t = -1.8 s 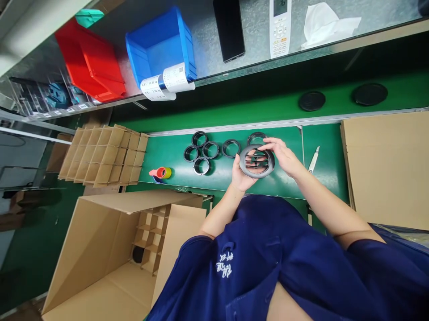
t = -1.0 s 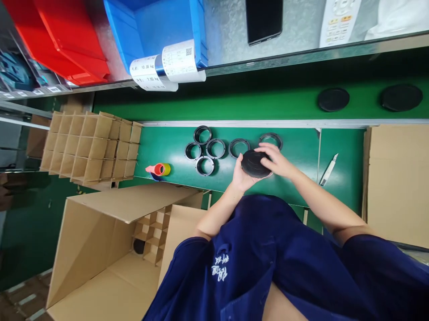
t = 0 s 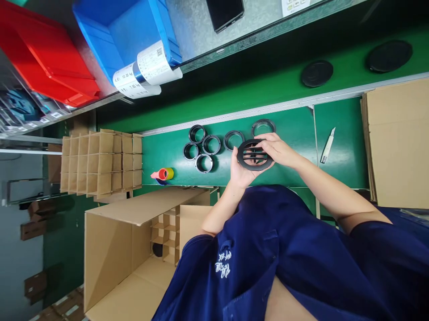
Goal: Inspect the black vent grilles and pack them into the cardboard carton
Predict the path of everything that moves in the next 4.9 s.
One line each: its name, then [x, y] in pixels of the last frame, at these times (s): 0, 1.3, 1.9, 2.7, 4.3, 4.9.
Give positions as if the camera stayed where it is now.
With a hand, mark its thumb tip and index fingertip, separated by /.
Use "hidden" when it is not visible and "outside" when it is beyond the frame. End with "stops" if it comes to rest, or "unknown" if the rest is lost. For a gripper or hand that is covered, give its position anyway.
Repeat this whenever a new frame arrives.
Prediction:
round black vent grille: [255, 155] [265, 127] stops
round black vent grille: [316, 73] [305, 77] [247, 138] [256, 168] [263, 161] [263, 161]
round black vent grille: [389, 56] [389, 56] [389, 56] [389, 56] [297, 83] [243, 150]
left hand: [236, 146]/[257, 143] [239, 150]/[242, 149] [232, 133]/[243, 125] [243, 161]/[258, 158] [251, 140]/[247, 134] [224, 150]/[240, 142]
right hand: [263, 145]/[251, 148] [312, 62]/[312, 73] [260, 135]/[259, 133] [257, 188]/[250, 163] [286, 89]/[291, 99] [248, 144]/[239, 143]

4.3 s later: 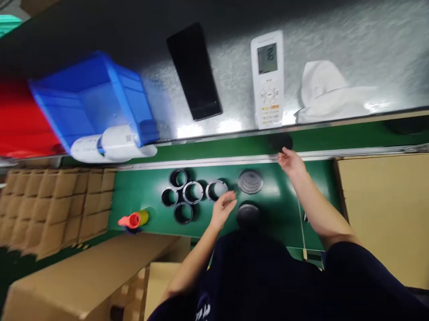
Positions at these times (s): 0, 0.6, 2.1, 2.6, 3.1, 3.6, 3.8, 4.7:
round black vent grille: [280, 143] [226, 217] [215, 192] [230, 199] stops
round black vent grille: hidden hidden [396, 124] [344, 133] [293, 142] [216, 235] [209, 249] [190, 209]
left hand: [236, 201]/[232, 192] [205, 220]/[223, 209] [214, 202]/[210, 192] [223, 204]/[222, 198] [245, 190]/[236, 174] [196, 216]/[221, 205] [188, 233]/[211, 219] [182, 223]/[198, 213]
right hand: [271, 154]/[275, 161] [232, 220]/[223, 210] [212, 189]/[211, 175] [396, 105]/[377, 102] [288, 145]/[283, 150] [226, 248]/[215, 237] [217, 231]/[211, 222] [198, 220]/[191, 197]

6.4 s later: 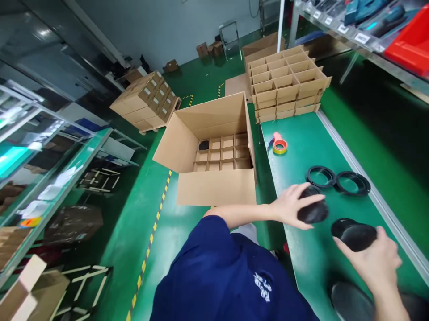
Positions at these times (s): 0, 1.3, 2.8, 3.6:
round black vent grille: [413, 309] hidden [325, 246] [194, 157]
round black vent grille: [352, 301] hidden [330, 313] [237, 139]
round black vent grille: [357, 236] [225, 141] stops
round black vent grille: [312, 205] [214, 144] stops
left hand: [312, 230]/[321, 198] [217, 146]/[217, 141] [318, 265]/[339, 246] [199, 159]/[193, 152]
right hand: [334, 234]/[380, 224] [222, 145]/[227, 140] [305, 283]/[346, 286] [233, 142]/[241, 134]

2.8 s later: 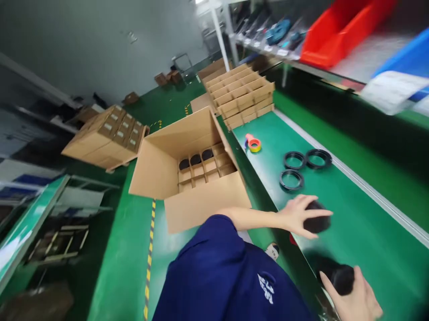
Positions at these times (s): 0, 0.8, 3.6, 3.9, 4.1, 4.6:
round black vent grille: [316, 218] [177, 178] hidden hidden hidden hidden
round black vent grille: [342, 279] [207, 147] hidden hidden hidden hidden
left hand: [317, 237]/[326, 212] [183, 179]/[175, 174] unknown
right hand: [314, 261]/[345, 247] [213, 153]/[218, 144] unknown

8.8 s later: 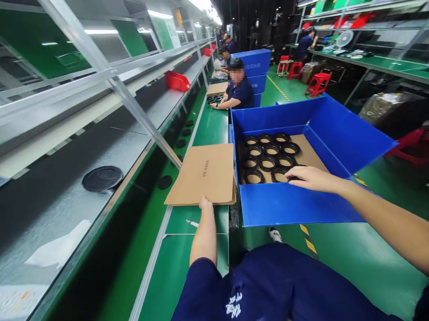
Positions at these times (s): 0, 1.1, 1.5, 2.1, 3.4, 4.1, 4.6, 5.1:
bunch of black plastic rings: [258, 169] [258, 169] [261, 173] [260, 174] [275, 176] outside outside outside
bunch of black plastic rings: [287, 159] [287, 159] [287, 159] [296, 157] hidden hidden [183, 270] [182, 290]
left hand: [205, 186]/[205, 189] [273, 192]/[267, 179] [275, 170]/[261, 161] [278, 175]/[266, 170] [282, 182]/[279, 172] outside outside [192, 289]/[191, 278]
right hand: [291, 181]/[284, 176] [295, 178]/[295, 175] [281, 173]/[279, 161] [293, 164]/[291, 159] unknown

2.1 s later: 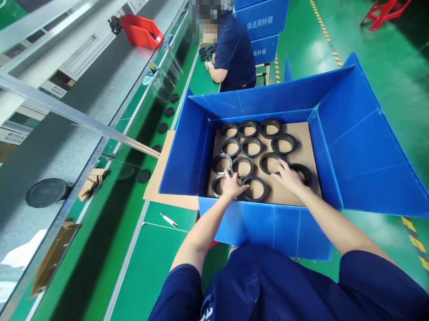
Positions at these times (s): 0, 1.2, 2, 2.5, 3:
bunch of black plastic rings: [236, 177] [241, 192] [156, 289] [149, 315] [148, 303]
bunch of black plastic rings: [283, 160] hidden hidden [162, 249] [163, 260]
left hand: [249, 187]/[238, 176] [232, 216]/[233, 201] [144, 315]/[140, 306] outside [138, 292]/[141, 281]

